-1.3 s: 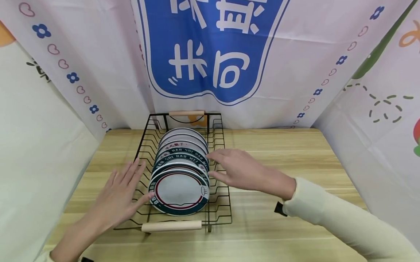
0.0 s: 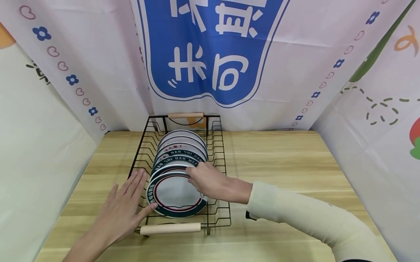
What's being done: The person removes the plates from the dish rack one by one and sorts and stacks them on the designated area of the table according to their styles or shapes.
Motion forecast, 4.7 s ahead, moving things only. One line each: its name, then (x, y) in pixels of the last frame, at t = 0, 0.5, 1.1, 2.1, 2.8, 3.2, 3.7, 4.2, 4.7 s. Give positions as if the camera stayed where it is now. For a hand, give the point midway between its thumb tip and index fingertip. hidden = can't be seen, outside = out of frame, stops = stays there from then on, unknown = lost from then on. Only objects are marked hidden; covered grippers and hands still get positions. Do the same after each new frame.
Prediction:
green-rimmed plate with red ring: (177, 192) (179, 188) (189, 164) (231, 116) (251, 127) (251, 139) (246, 145) stops
right hand: (182, 180) (186, 176) (202, 155) (245, 114) (261, 131) (259, 143) (254, 150) (254, 152) (255, 155)

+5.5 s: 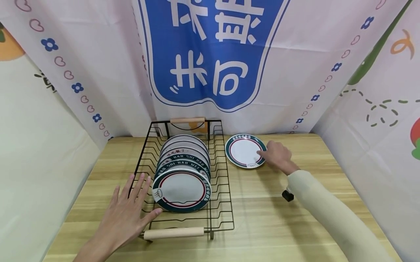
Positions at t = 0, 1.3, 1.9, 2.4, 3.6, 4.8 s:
green-rimmed plate with red ring: (182, 189) (182, 189) (181, 189) (181, 189) (186, 179) (214, 128)
right hand: (257, 154) (184, 167) (178, 176) (180, 177) (188, 169) (225, 124)

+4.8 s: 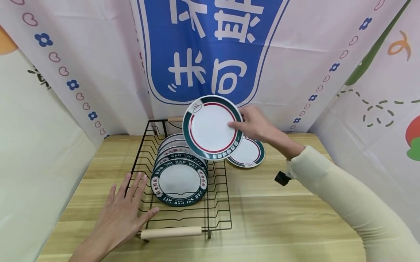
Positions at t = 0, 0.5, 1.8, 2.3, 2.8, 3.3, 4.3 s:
green-rimmed plate with red ring: (213, 127) (237, 118) (255, 145) (254, 148) (249, 149) (243, 149) (250, 147)
right hand: (224, 123) (245, 116) (260, 145) (262, 152) (258, 155) (251, 157) (233, 142)

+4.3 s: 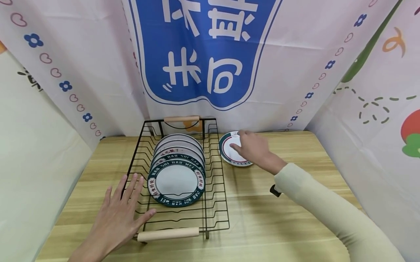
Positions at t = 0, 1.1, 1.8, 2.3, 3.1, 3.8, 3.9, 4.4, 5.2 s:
plate with lettered green rim: (177, 182) (177, 182) (177, 183) (177, 182) (180, 171) (195, 155) (199, 152) (222, 128) (278, 117)
right hand: (230, 141) (179, 165) (175, 171) (175, 170) (183, 161) (203, 147) (207, 145) (232, 125) (285, 116)

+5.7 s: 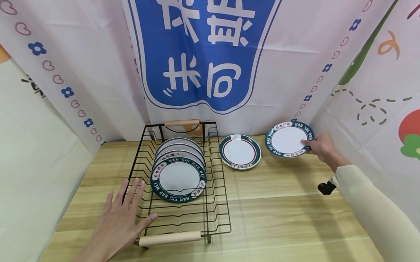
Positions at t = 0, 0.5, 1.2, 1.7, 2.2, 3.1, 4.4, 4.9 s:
plate with lettered green rim: (289, 140) (288, 151) (286, 154) stops
right hand: (296, 143) (294, 155) (295, 161) (294, 163) (298, 160) (247, 142) (176, 163) (175, 166)

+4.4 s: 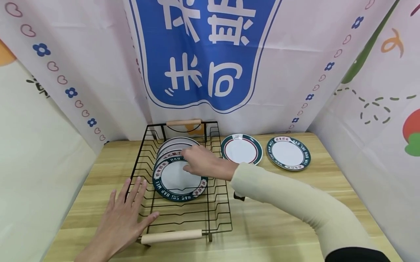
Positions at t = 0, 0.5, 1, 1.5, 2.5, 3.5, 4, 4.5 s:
plate with lettered green rim: (180, 178) (180, 178) (179, 176) (182, 166) (247, 123) (303, 145) (306, 153) (299, 154)
right hand: (177, 162) (177, 165) (177, 166) (184, 157) (253, 120) (311, 146) (316, 156) (307, 162)

